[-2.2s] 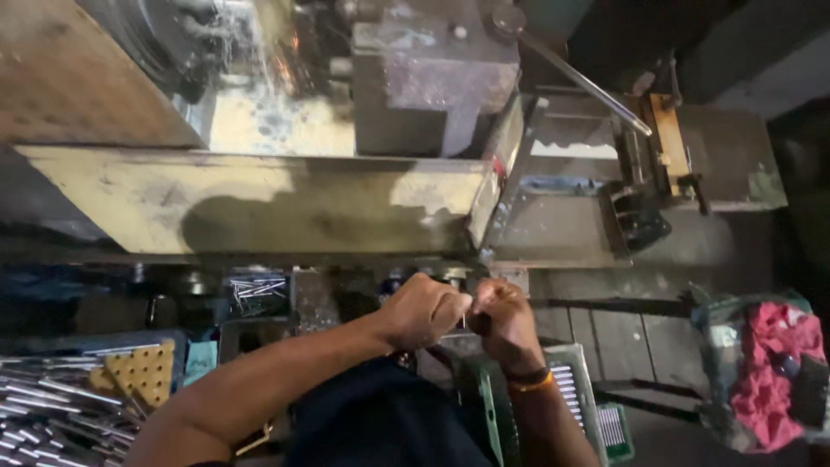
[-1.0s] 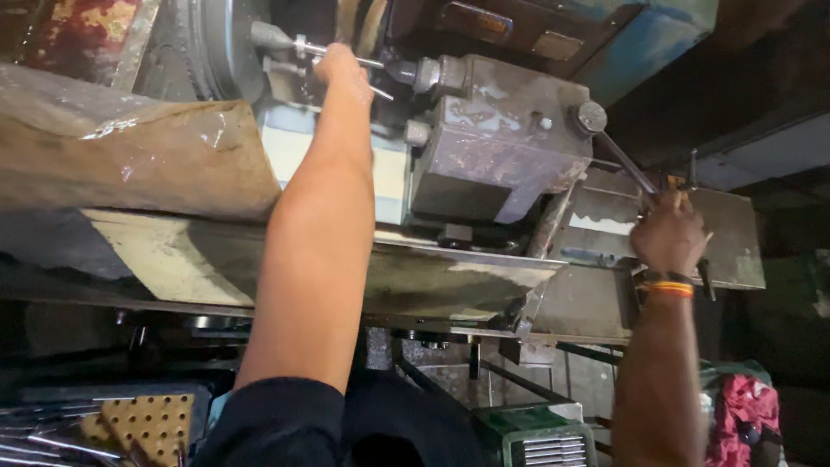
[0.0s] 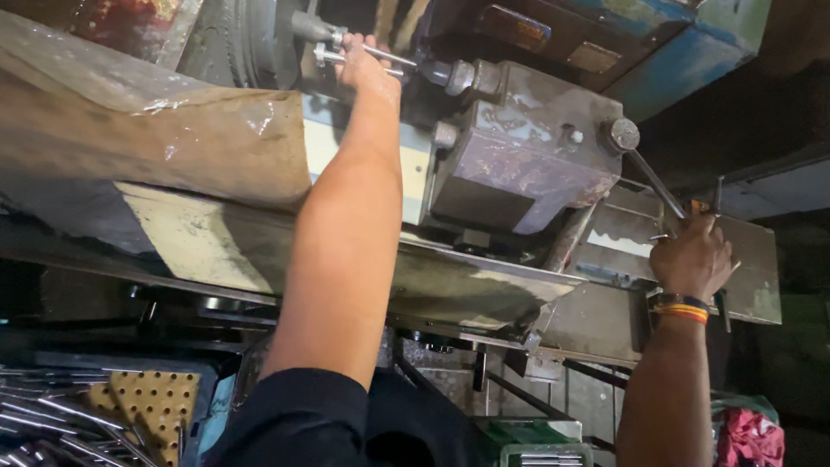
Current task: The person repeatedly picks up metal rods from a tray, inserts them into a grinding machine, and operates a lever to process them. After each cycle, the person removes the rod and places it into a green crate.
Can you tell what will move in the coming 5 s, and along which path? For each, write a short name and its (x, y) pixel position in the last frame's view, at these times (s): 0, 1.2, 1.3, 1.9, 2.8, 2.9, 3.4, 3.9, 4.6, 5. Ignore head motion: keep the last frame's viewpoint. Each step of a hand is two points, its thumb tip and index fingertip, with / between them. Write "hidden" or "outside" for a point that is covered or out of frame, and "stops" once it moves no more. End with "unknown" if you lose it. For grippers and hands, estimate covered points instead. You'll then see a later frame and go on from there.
steel rod: (363, 65) (472, 78) (497, 80) (589, 465) outside outside outside outside outside outside
steel tailstock lever: (656, 183) (684, 210) stops
metal drive dog clamp: (320, 54) (462, 41) (495, 38) (584, 439) hidden hidden hidden hidden outside outside
small hex key: (660, 237) hidden hidden hidden hidden hidden hidden hidden outside outside
right hand: (676, 241)/(707, 218) (527, 392)/(530, 375) (529, 393)/(533, 374) outside outside outside outside outside outside outside

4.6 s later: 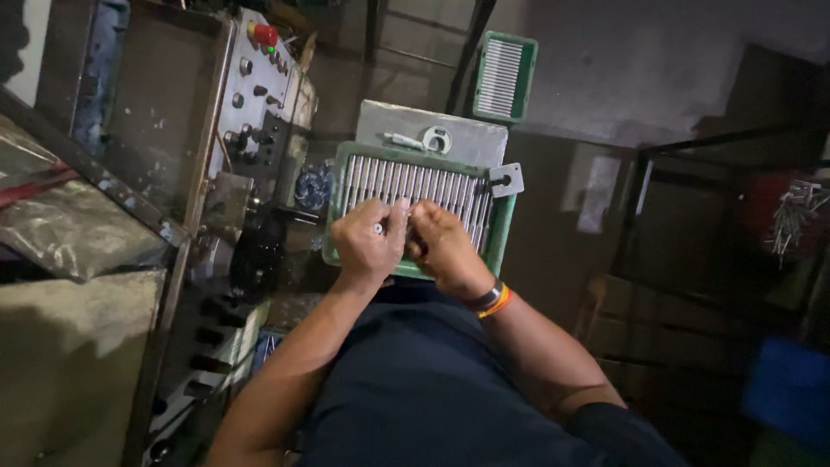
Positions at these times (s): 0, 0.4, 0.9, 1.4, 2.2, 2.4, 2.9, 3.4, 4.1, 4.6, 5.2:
steel rod: (379, 230) (395, 228) (411, 226) (470, 234) hidden hidden hidden hidden hidden hidden hidden
steel rod: hidden hidden hidden hidden hidden hidden outside outside (223, 460) outside outside
metal drive dog clamp: (377, 230) (384, 212) (390, 193) (278, 262) outside outside outside outside (230, 455) hidden hidden
small hex key: (409, 214) (400, 210) hidden hidden hidden hidden hidden hidden (204, 458) (241, 387) hidden
left hand: (403, 198)/(384, 225) (391, 183)/(374, 211) (367, 163)/(384, 187) (257, 238)/(272, 256) outside outside outside outside (211, 463)/(227, 458) (235, 441)/(251, 436) outside/(125, 460)
right hand: (421, 202)/(415, 219) (415, 201)/(412, 229) (423, 236)/(421, 230) (452, 252)/(475, 214) (244, 383)/(229, 383) outside outside outside (198, 455)/(211, 461) (233, 384)/(251, 384) (197, 260)/(225, 267)

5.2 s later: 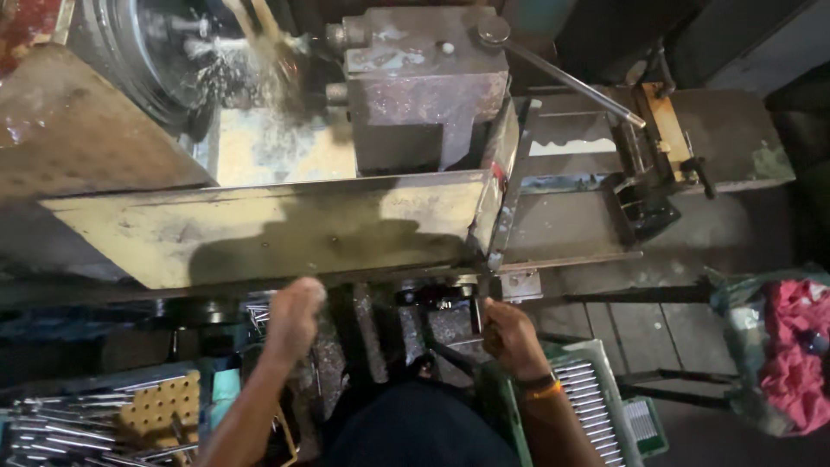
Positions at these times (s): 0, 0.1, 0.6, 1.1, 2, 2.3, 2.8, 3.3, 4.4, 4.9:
steel rod: (276, 43) (276, 43) (276, 43) (268, 51) (268, 66) (270, 69) (265, 66) (263, 72) hidden hidden
steel rod: (284, 276) (281, 266) (280, 98) (309, 81) (277, 54) (279, 54) (275, 50) (278, 55) (266, 47) (240, 41)
steel tailstock lever: (575, 83) (575, 83) (575, 83) (553, 68) (573, 75) (575, 75) (576, 81) (581, 91) (597, 94) (597, 94)
metal drive dog clamp: hidden hidden hidden (226, 47) (230, 65) (237, 68) (231, 66) (229, 73) hidden hidden
left hand: (314, 289)/(320, 301) (303, 276)/(303, 283) (195, 16)/(232, 41) (262, 49)/(275, 49) (246, 47)/(258, 51) (243, 47)/(253, 49) (240, 45)/(251, 58) (241, 48)/(251, 55) (236, 35)/(251, 43) outside
right hand: (491, 297)/(495, 319) (501, 304)/(504, 323) (513, 264)/(515, 284) (596, 144)/(599, 111) (593, 119)/(623, 107) (594, 118)/(620, 104) (596, 127)/(620, 115) (608, 129)/(638, 115) (558, 287)/(563, 263) (511, 320)/(516, 296)

